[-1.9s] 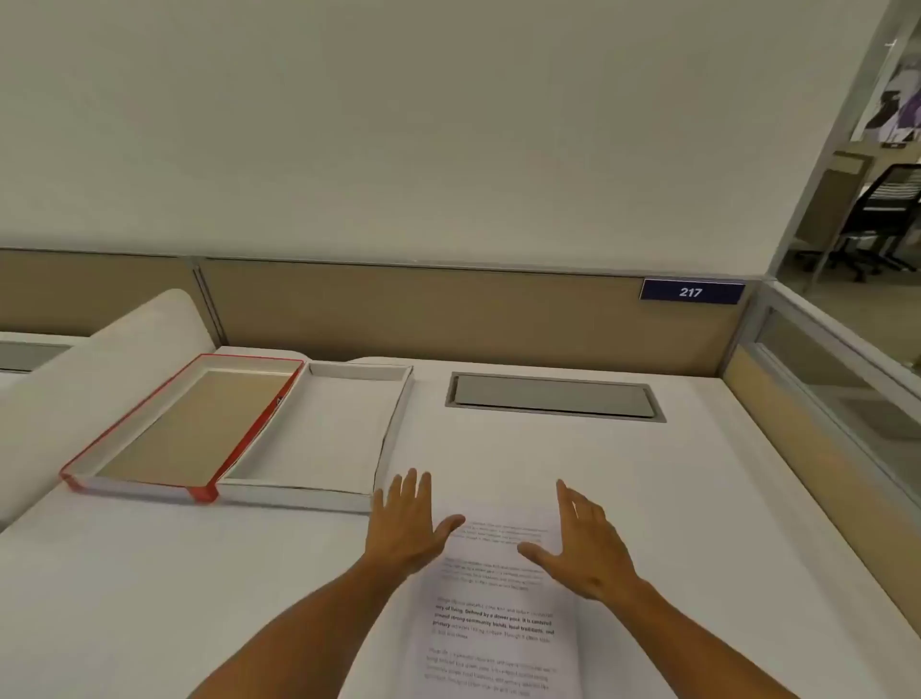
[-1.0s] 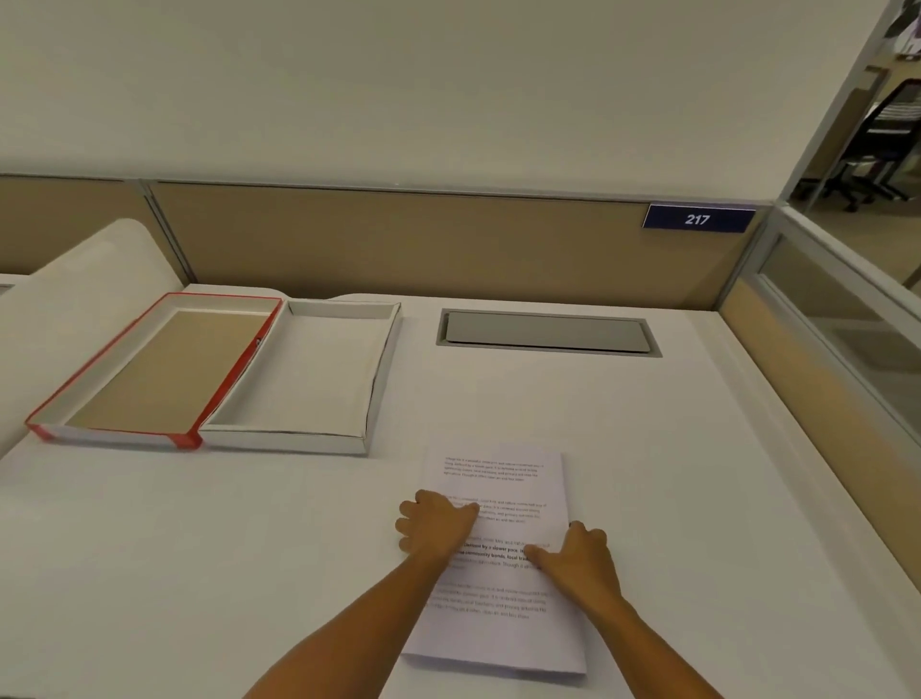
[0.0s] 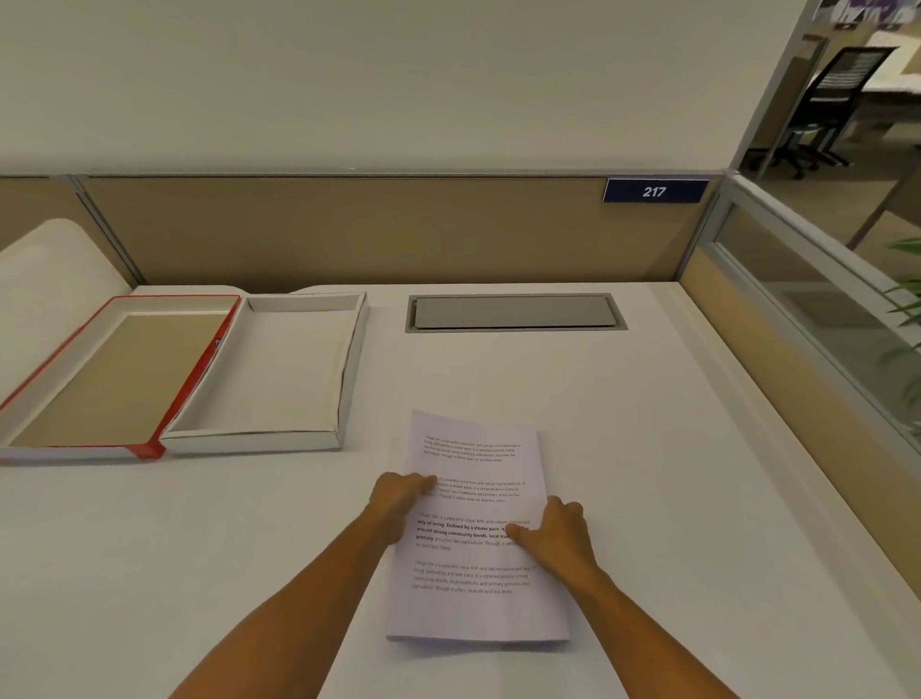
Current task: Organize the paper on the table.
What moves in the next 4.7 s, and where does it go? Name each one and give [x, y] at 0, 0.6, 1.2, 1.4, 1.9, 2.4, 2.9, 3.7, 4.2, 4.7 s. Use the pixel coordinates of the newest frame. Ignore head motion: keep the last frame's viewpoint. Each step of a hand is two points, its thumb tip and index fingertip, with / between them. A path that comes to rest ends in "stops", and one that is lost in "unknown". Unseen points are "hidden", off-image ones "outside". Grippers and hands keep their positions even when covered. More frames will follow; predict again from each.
stack of printed paper: [476, 519] [478, 518] [483, 483] [485, 464] [473, 479] [483, 480] [482, 469] [488, 460] [492, 473] [477, 481]
left hand: [438, 485]/[431, 488] [449, 490]/[444, 476] [439, 474]/[426, 439] [436, 468]/[418, 427] [431, 475]/[410, 433] [446, 490]/[420, 451] [448, 482]/[423, 447] [446, 478]/[429, 444] [445, 486]/[428, 452] [420, 460]/[416, 451]
right hand: [503, 523]/[540, 511] [504, 530]/[544, 505] [534, 454]/[534, 439] [533, 456]/[531, 441] [511, 479]/[515, 452] [514, 487]/[519, 460] [512, 487]/[521, 449] [522, 475]/[524, 448] [519, 484]/[524, 455] [512, 469]/[519, 457]

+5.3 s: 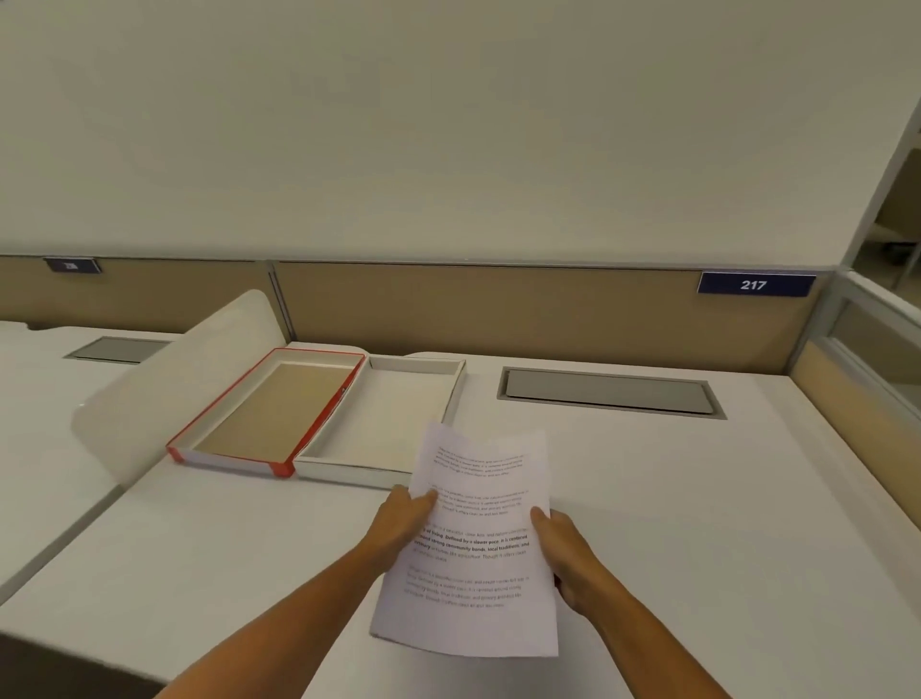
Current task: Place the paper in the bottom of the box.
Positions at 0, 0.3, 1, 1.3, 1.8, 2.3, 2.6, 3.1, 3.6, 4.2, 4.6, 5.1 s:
stack of printed paper: [476, 533] [409, 459] [368, 396] [375, 397] [374, 403] [375, 404] [375, 404] [371, 399] [373, 403] [370, 399] [369, 396] [375, 400]
left hand: [436, 491]/[425, 502] [375, 430]/[369, 435] [355, 389]/[360, 399] [359, 389]/[362, 399] [357, 400]/[358, 409] [355, 404]/[358, 408] [353, 403]/[355, 406] [353, 398]/[360, 404] [358, 382]/[357, 395] [357, 391]/[353, 397] [365, 391]/[364, 377] [348, 460]/[373, 426]
right hand: [535, 516]/[510, 522] [469, 451]/[448, 457] [417, 395]/[403, 402] [420, 397]/[409, 406] [419, 407]/[405, 412] [422, 412]/[412, 416] [418, 414]/[411, 415] [408, 408]/[402, 400] [410, 414]/[435, 417] [407, 410]/[416, 414] [399, 407]/[427, 388] [399, 402]/[414, 383]

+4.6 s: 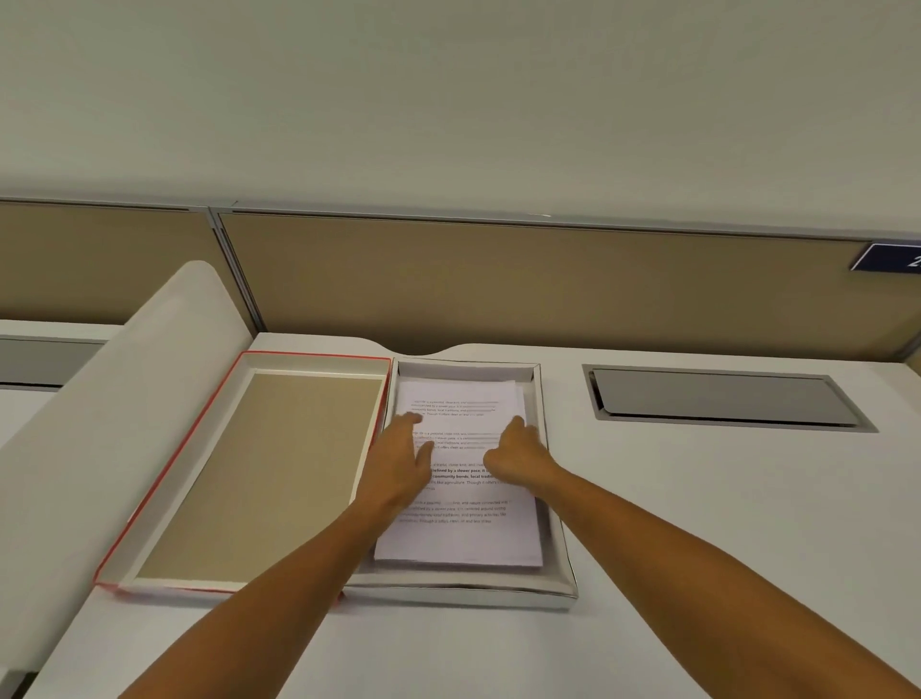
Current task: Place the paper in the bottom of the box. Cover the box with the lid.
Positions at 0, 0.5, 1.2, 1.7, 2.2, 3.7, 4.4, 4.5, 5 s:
red-edged box lid: [260, 470] [260, 470] [260, 470] [260, 470] [260, 470] [255, 444] [329, 431] [341, 428] [363, 427]
left hand: [436, 444]/[423, 416] [433, 564]/[449, 491] [433, 560]/[449, 494] [436, 560]/[450, 493] [309, 497]/[290, 476] [215, 522]/[151, 520] [311, 524]/[266, 502] [265, 529]/[277, 512] [302, 510]/[328, 539]
right hand: [490, 463]/[515, 422] [476, 445]/[484, 409] [460, 386]/[471, 385] [458, 390]/[470, 387] [401, 420]/[402, 392] [233, 449]/[262, 411] [291, 396]/[297, 397] [307, 388]/[319, 397] [376, 409]/[384, 376]

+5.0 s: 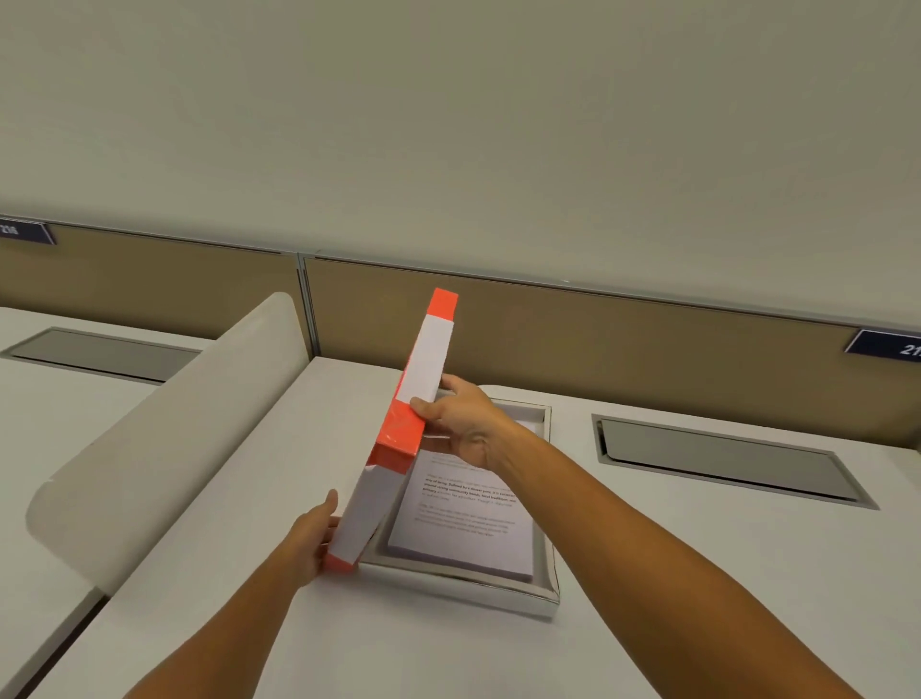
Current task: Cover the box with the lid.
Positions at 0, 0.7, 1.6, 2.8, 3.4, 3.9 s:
red-edged box lid: [394, 432] [426, 435] [472, 471] [477, 483] stops
left hand: [336, 493]/[353, 523] [343, 475]/[346, 499] [386, 479]/[386, 495] [467, 483]/[446, 442] [460, 491]/[441, 454] [456, 490]/[437, 456]
right hand: [410, 405]/[418, 385] [508, 463]/[494, 442] [543, 490]/[559, 496] [485, 486]/[517, 451] [491, 497]/[519, 464] [499, 504]/[519, 472]

